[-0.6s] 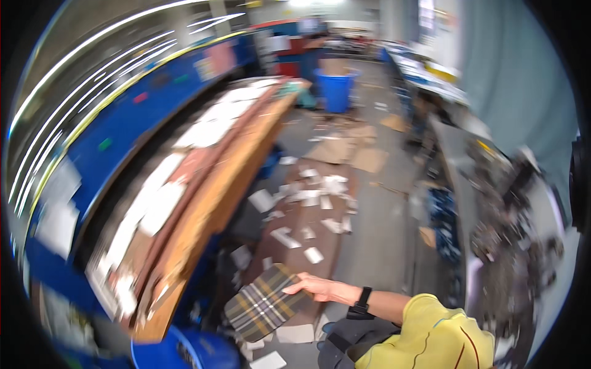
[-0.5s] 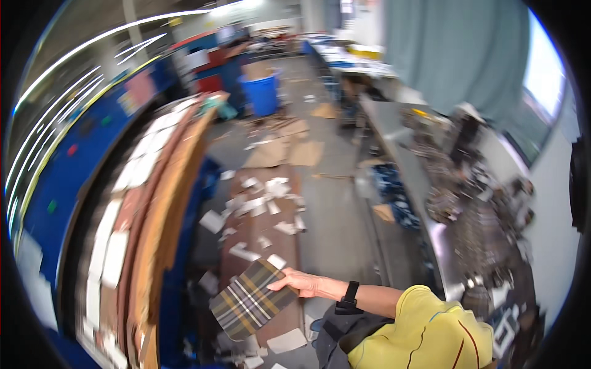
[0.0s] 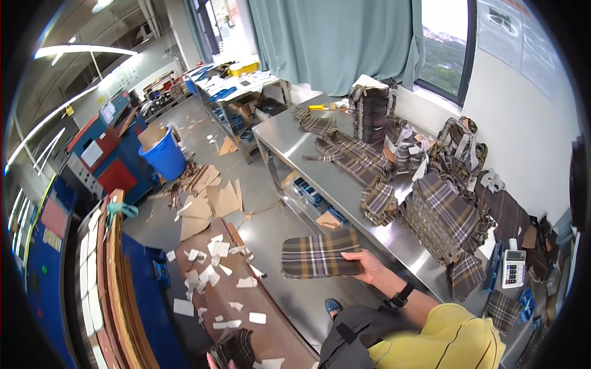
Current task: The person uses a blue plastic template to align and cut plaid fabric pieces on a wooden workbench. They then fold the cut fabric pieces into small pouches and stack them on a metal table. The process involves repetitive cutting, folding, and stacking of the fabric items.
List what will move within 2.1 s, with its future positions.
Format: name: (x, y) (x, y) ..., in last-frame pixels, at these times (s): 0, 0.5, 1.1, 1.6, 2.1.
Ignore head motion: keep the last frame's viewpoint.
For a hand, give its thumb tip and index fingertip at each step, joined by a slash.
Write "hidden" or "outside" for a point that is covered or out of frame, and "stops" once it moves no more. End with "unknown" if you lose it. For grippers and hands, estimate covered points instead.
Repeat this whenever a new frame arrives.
large plaid fabric stack: (320, 255) (320, 187) (333, 153) (304, 149) (339, 135)
small plaid fabric stack: (234, 350) (237, 220) (252, 141) (276, 134) (277, 108)
left hand: (232, 361)/(208, 353) (225, 229)/(211, 213) (245, 138)/(245, 131) (270, 128)/(272, 127) (273, 107)/(282, 104)
right hand: (345, 253)/(339, 252) (339, 188)/(336, 188) (335, 159)/(341, 161) (311, 150)/(321, 152) (325, 140)/(333, 142)

